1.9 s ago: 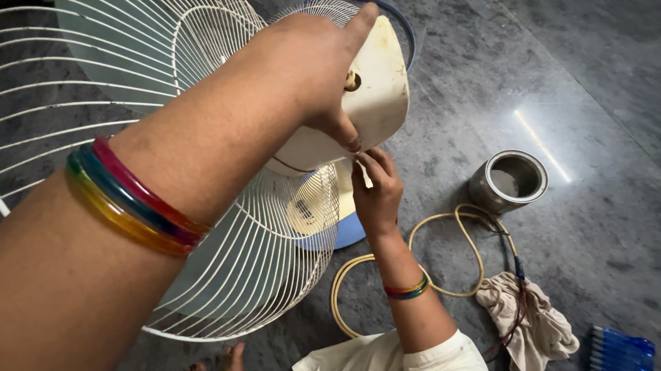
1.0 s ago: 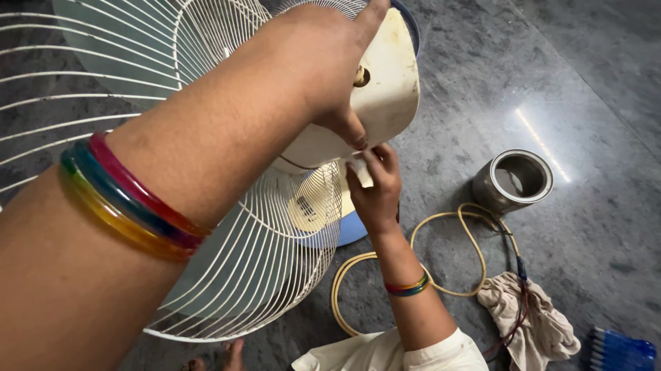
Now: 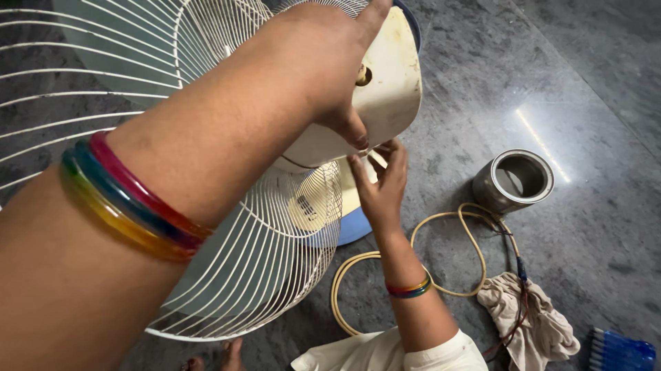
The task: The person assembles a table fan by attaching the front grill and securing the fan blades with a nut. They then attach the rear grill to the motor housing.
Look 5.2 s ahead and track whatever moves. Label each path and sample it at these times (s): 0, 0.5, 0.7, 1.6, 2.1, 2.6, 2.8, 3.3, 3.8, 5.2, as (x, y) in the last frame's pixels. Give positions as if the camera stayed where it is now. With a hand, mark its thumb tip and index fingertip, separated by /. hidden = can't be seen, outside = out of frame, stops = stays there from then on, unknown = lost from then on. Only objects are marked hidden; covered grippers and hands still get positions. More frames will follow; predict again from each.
white table fan with cream motor housing: (381, 100) (378, 101) (379, 98) (379, 100) (378, 99) (372, 119) (377, 120) (375, 120) stops
left hand: (346, 141)/outside (344, 139)/outside (345, 138)/outside (346, 141)/outside (345, 138)/outside (338, 158)/(391, 1) (337, 153)/(390, 2) (338, 160)/outside (334, 151)/outside (336, 153)/outside
right hand: (354, 159)/(373, 141) (354, 159)/(370, 143) (355, 160)/(362, 148) (352, 160)/(370, 143) (351, 160)/(370, 142) (352, 167)/(366, 155) (373, 154)/(374, 158) (369, 158)/(373, 151) (351, 161)/(362, 145) (351, 160)/(372, 136)

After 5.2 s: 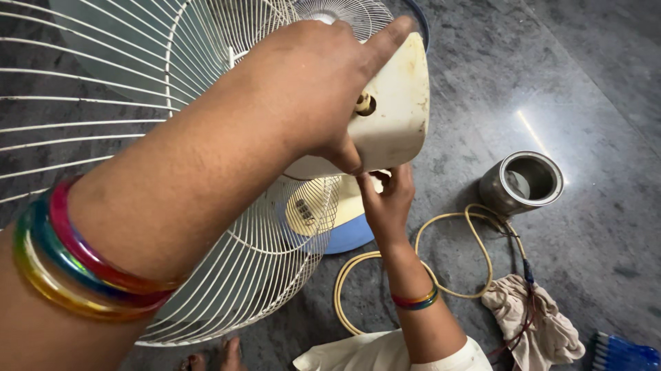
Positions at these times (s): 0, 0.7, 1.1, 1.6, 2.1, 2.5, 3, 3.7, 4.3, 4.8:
right hand: (357, 169)/(379, 146) (354, 172)/(375, 148) (354, 173)/(377, 151) (352, 175)/(386, 147) (356, 176)/(371, 155) (361, 169)/(368, 165) (359, 171)/(375, 155) (356, 170)/(368, 156) (358, 169)/(382, 146) (360, 167)/(376, 148)

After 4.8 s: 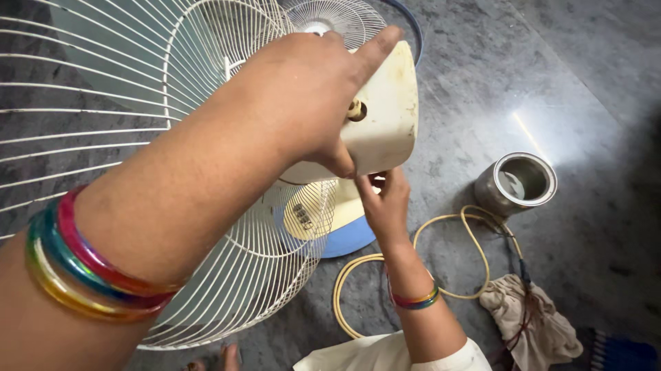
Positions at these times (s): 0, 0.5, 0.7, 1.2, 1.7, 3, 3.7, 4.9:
right hand: (354, 170)/(369, 151) (358, 172)/(368, 161) (379, 162)/(376, 162) (358, 176)/(373, 160) (353, 173)/(366, 156) (355, 172)/(371, 154) (349, 175)/(375, 149) (356, 176)/(366, 163)

